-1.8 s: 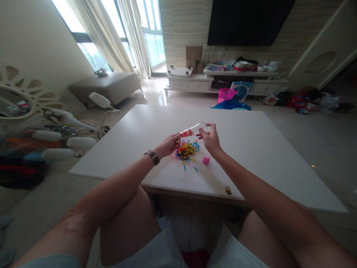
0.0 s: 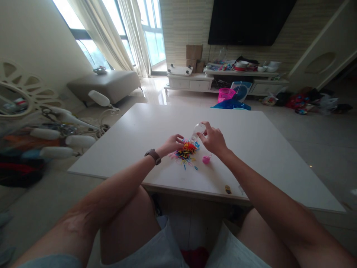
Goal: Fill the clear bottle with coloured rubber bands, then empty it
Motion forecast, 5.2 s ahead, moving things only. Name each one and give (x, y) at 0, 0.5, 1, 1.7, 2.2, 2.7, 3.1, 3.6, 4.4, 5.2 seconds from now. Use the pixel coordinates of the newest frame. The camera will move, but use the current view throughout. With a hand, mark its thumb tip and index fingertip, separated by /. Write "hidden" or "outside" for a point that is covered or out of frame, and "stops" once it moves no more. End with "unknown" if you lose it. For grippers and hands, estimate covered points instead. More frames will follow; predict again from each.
clear plastic bottle: (197, 132) (195, 133) (195, 134) (243, 129) (246, 136) stops
pink bottle cap: (206, 159) (206, 159) (206, 159) (206, 159) (206, 159) (206, 159) (206, 159) (206, 159) (205, 157) (212, 152)
left hand: (186, 147)/(185, 140) (192, 148)/(191, 141) (192, 141)/(191, 144) (189, 166)/(194, 145) (185, 146)/(188, 144) (182, 140)/(178, 133) (183, 141)/(182, 137) (187, 142)/(187, 141) (193, 165)/(200, 149) (190, 148)/(193, 145)
right hand: (198, 134)/(200, 125) (198, 131)/(200, 125) (200, 138)/(198, 127) (237, 133)/(242, 134) (239, 139)/(245, 138) (239, 135)/(252, 129) (242, 124)/(257, 116) (201, 140)/(201, 139) (205, 162)/(202, 159) (212, 157)/(209, 153)

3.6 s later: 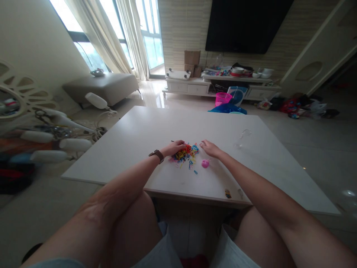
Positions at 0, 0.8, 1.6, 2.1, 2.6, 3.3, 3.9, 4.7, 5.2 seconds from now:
pink bottle cap: (205, 164) (205, 160) (211, 156) stops
left hand: (186, 146)/(186, 144) (193, 169)/(199, 152) (189, 151)/(193, 149) (198, 163)/(203, 157) (187, 149)/(189, 150) (181, 161)/(186, 151) (180, 143)/(183, 137) (182, 151)/(186, 147) (181, 148)/(184, 143)
right hand: (200, 144)/(200, 142) (204, 166)/(201, 162) (211, 160)/(208, 156) stops

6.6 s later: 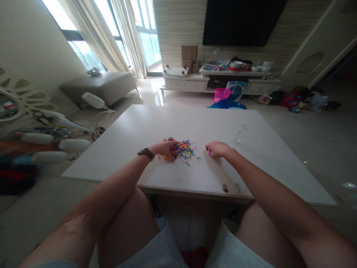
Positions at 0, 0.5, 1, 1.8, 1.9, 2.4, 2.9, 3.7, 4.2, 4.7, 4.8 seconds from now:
left hand: (174, 161)/(180, 143) (181, 145)/(181, 144) (172, 153)/(173, 142) (171, 142)/(172, 140) (173, 143)/(174, 141) (175, 143)/(177, 140) (173, 141)/(176, 139) (174, 140)/(176, 137) (169, 137)/(170, 137) (167, 163)/(175, 145) (169, 161)/(177, 143)
right hand: (210, 154)/(207, 152) (207, 154)/(202, 151) (206, 161)/(203, 159) (192, 145)/(192, 142) (187, 147)/(187, 143) (188, 144)/(186, 144) (190, 141)/(188, 143) (187, 140)/(186, 141) (186, 140)/(185, 140) (183, 145)/(183, 142) (183, 148)/(183, 142)

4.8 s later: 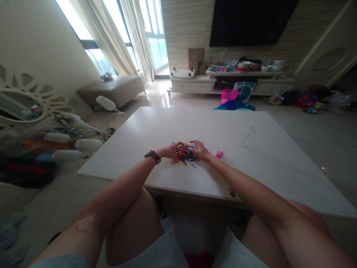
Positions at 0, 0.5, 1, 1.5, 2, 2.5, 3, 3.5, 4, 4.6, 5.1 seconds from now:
pile of coloured rubber bands: (185, 153) (183, 153) (177, 154) (172, 148) (151, 142) (150, 143) (151, 143) (151, 143) (151, 143) (151, 141) (146, 141)
left hand: (174, 162)/(183, 145) (170, 147)/(171, 139) (172, 146)/(174, 139) (159, 144)/(161, 141) (143, 140)/(146, 139) (142, 137)/(144, 135) (189, 160)/(193, 149) (189, 155)/(193, 148) (176, 149)/(180, 140) (168, 148)/(171, 140) (161, 144)/(166, 138)
right hand: (189, 149)/(189, 144) (185, 167)/(184, 149) (173, 163)/(172, 149) (169, 148)/(170, 148) (148, 143)/(149, 142) (146, 140)/(148, 133) (198, 142)/(195, 138) (203, 157)/(199, 151) (197, 158)/(196, 151) (191, 161)/(188, 150) (193, 156)/(185, 150)

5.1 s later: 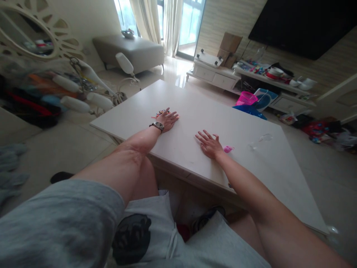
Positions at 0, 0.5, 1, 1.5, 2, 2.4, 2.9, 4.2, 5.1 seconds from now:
left hand: (175, 123)/(180, 119) (175, 123)/(179, 117) (174, 122)/(181, 118) (174, 122)/(179, 116) (177, 122)/(181, 116) (168, 107)/(169, 100) (161, 110)/(161, 110) (170, 121)/(170, 121) (177, 122)/(178, 121)
right hand: (203, 143)/(196, 136) (221, 144)/(210, 137) (231, 143)/(222, 138) (220, 139)/(223, 133) (228, 142)/(231, 135) (230, 145)/(231, 140) (229, 142)/(233, 137) (226, 134)/(225, 134) (189, 123)/(188, 124)

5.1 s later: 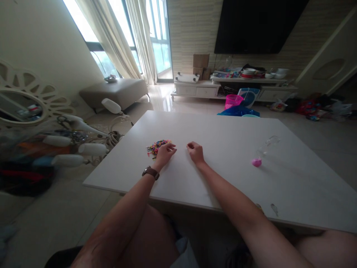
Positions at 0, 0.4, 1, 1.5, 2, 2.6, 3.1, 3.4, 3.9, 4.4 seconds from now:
left hand: (176, 150)/(176, 148) (165, 152)/(166, 149) (166, 155)/(165, 152) (163, 156)/(164, 154) (165, 154)/(165, 153) (165, 153)/(166, 154) (164, 152)/(165, 154) (164, 150)/(165, 151) (173, 151)/(174, 152) (172, 149)/(173, 148)
right hand: (188, 146)/(187, 147) (194, 147)/(191, 148) (188, 146)/(184, 144) (189, 147)/(185, 145) (189, 147)/(185, 146) (187, 147)/(184, 147) (188, 147)/(185, 146) (188, 147)/(185, 147) (179, 151)/(179, 148) (182, 150)/(182, 151)

